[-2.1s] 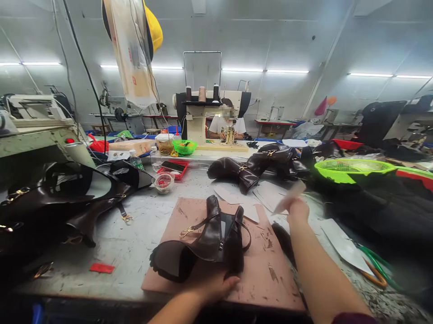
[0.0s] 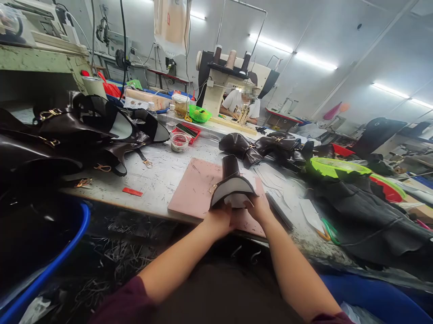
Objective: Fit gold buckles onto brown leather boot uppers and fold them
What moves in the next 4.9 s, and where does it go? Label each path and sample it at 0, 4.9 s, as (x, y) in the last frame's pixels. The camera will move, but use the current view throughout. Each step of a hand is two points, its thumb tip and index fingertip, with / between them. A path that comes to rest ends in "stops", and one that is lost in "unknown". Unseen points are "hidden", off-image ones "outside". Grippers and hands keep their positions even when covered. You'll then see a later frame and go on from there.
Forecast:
brown leather boot upper with gold buckles: (232, 184) (222, 179)
left hand: (234, 226)/(229, 202) (242, 170)/(241, 176)
right hand: (246, 202)/(239, 186) (254, 200)/(247, 197)

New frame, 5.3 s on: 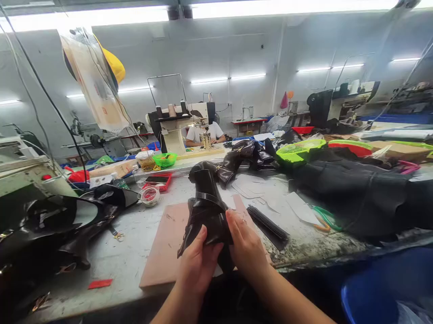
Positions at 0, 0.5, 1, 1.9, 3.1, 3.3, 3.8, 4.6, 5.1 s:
brown leather boot upper with gold buckles: (208, 212) (210, 215) (214, 216) (207, 240) (215, 244) (215, 243) (213, 250) stops
white heel reinforcement piece: hidden hidden hidden (218, 242) (227, 239) (226, 240) hidden hidden hidden
long black reinforcement strip: hidden hidden hidden hidden (267, 228) (266, 228) (235, 241) (210, 267) (173, 254)
left hand: (208, 227)/(211, 219) (206, 229)/(218, 220) (212, 233)/(228, 225) (191, 263)/(196, 236) (213, 251)/(217, 240) (214, 254)/(218, 244) (228, 243)/(230, 239) (185, 247)/(181, 248) (149, 247)/(145, 246)
right hand: (233, 233)/(228, 212) (239, 236)/(229, 218) (236, 239)/(234, 225) (255, 210)/(259, 211) (263, 213)/(263, 212) (262, 214)/(261, 214) (234, 236)/(234, 238) (272, 276)/(277, 296) (280, 235)/(273, 230)

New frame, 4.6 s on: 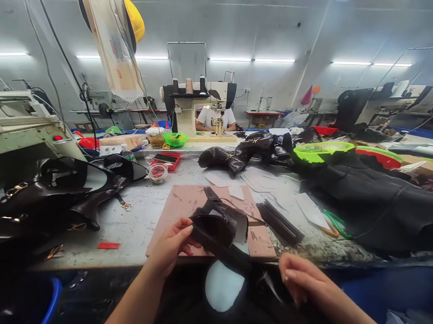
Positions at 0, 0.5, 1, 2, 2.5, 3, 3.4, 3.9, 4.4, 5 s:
brown leather boot upper with gold buckles: (223, 232) (223, 232) (223, 233) (222, 258) (219, 256) (223, 252) (224, 253) (225, 252) (223, 255) (216, 242)
long black reinforcement strip: (220, 248) (182, 231) (187, 240) hidden hidden hidden hidden hidden hidden hidden
left hand: (197, 226)/(191, 227) (159, 221)/(154, 219) (159, 225)/(158, 221) (178, 247)/(182, 246) (183, 243)/(184, 244) (198, 246)/(199, 247) (214, 253)/(213, 248) (228, 264)/(225, 256) (221, 261)/(221, 251) unknown
right hand: (284, 268)/(285, 286) (286, 230)/(279, 224) (229, 208)/(216, 216) (224, 273)/(220, 273) (229, 269)/(227, 264) (233, 268)/(229, 261) (235, 268)/(231, 257) (237, 269)/(232, 269) (236, 282)/(233, 283) (273, 213)/(248, 201)

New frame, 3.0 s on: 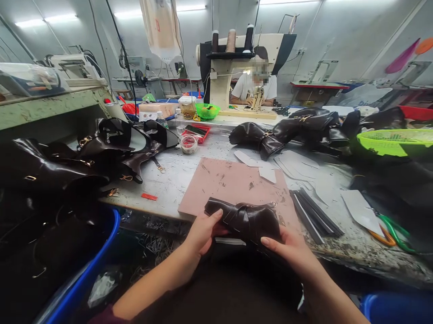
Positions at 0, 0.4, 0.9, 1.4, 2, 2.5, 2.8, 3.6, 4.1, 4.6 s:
brown leather boot upper with gold buckles: (249, 221) (250, 222) (251, 222) (249, 223) (241, 211) (236, 203) (238, 203) (241, 185) (245, 180) (246, 181)
left hand: (226, 211)/(225, 211) (242, 220)/(239, 215) (256, 232)/(250, 225) (248, 227)/(247, 220) unknown
right hand: (260, 237)/(254, 230) (263, 237)/(256, 227) (264, 238)/(256, 237) (263, 249)/(257, 248) (328, 195)/(289, 179) (301, 200)/(292, 201) (325, 196)/(309, 197) (247, 207)/(242, 206) (264, 202)/(259, 202) (268, 210)/(261, 201)

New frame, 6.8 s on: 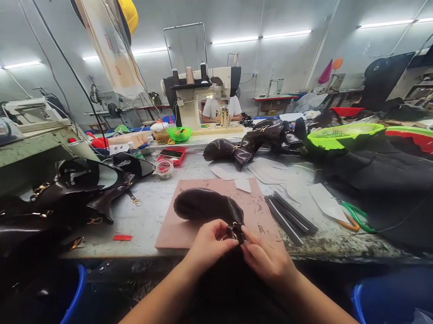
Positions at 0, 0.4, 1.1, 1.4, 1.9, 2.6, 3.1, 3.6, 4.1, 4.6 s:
brown leather boot upper with gold buckles: (216, 211) (223, 213) (226, 213) (226, 212) (226, 213) (223, 211) (223, 210) (222, 210) (220, 213) (222, 218)
left hand: (238, 242)/(232, 237) (242, 251)/(243, 244) (237, 248)/(236, 243) (243, 245)/(237, 244) (246, 247)/(241, 244) (241, 248)/(235, 243) (242, 246)/(238, 245) (236, 249)/(236, 244) (243, 244)/(237, 248) (245, 264)/(234, 258)
right hand: (247, 248)/(242, 249) (263, 264)/(261, 265) (259, 257)/(257, 255) (251, 256)/(258, 253) (249, 259)/(246, 251) (244, 253)/(240, 241) (248, 247)/(240, 241) (247, 241)/(247, 244) (246, 245)/(243, 244) (250, 253)/(249, 256)

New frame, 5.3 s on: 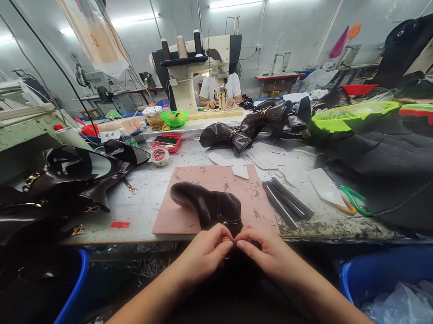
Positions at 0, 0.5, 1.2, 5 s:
brown leather boot upper with gold buckles: (216, 209) (217, 207) (216, 204) (197, 200)
left hand: (232, 244)/(230, 245) (227, 228)/(226, 236) (220, 221)/(217, 229) (276, 168)/(269, 171)
right hand: (238, 242)/(235, 249) (233, 239)/(238, 255) (237, 242)/(240, 250) (341, 188)/(318, 133)

